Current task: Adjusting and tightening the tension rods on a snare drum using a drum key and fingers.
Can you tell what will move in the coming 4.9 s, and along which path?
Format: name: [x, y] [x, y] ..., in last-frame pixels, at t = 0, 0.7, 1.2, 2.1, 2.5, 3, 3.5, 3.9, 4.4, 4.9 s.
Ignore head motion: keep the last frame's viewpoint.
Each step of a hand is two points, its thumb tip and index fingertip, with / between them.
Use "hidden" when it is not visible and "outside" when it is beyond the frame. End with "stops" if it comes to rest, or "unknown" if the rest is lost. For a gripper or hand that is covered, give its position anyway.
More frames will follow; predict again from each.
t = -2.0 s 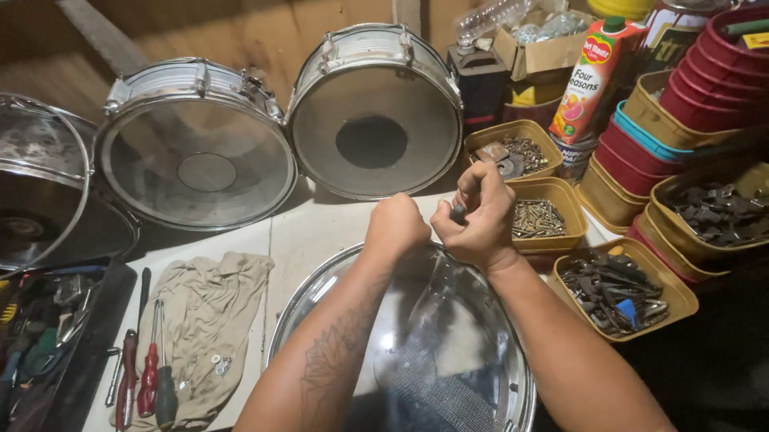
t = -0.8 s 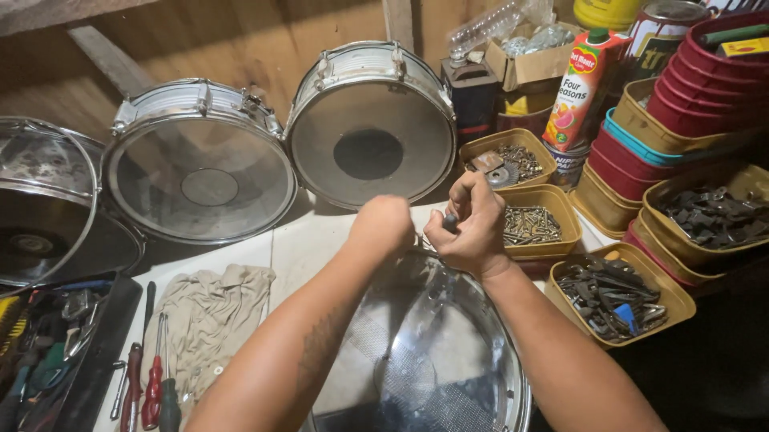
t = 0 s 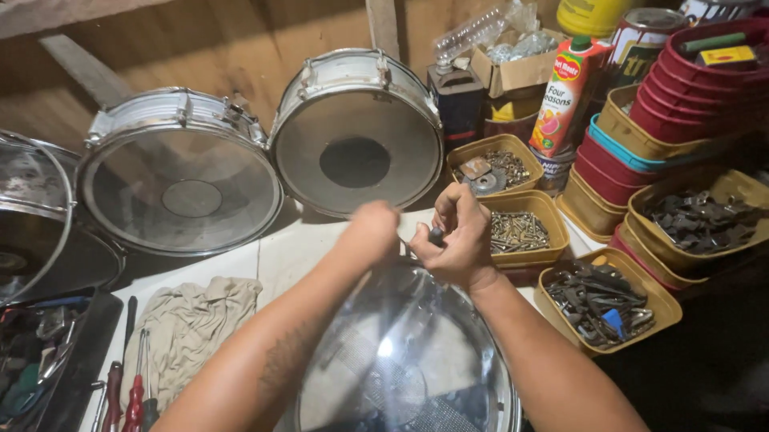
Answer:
left hand: [396, 240]/[388, 232] [415, 253]/[405, 254] [421, 251]/[401, 247] [418, 244]/[405, 245] [412, 253]/[407, 253] [418, 253]/[413, 243] [424, 241]/[397, 236] [418, 249]/[412, 247] [418, 245]/[405, 238] [410, 234]/[389, 234]

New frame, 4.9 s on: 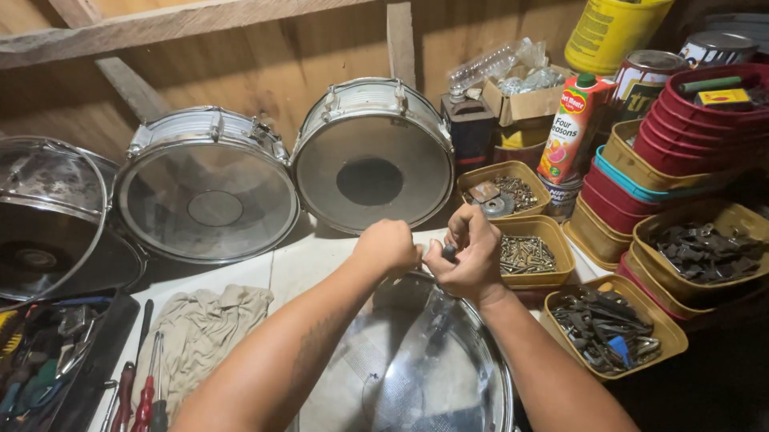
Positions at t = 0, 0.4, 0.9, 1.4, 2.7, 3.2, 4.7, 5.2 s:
left hand: [420, 250]/[399, 249] [433, 262]/[427, 262] [427, 258]/[413, 257] [418, 264]/[417, 261] [427, 256]/[409, 252] [419, 267]/[422, 258] unknown

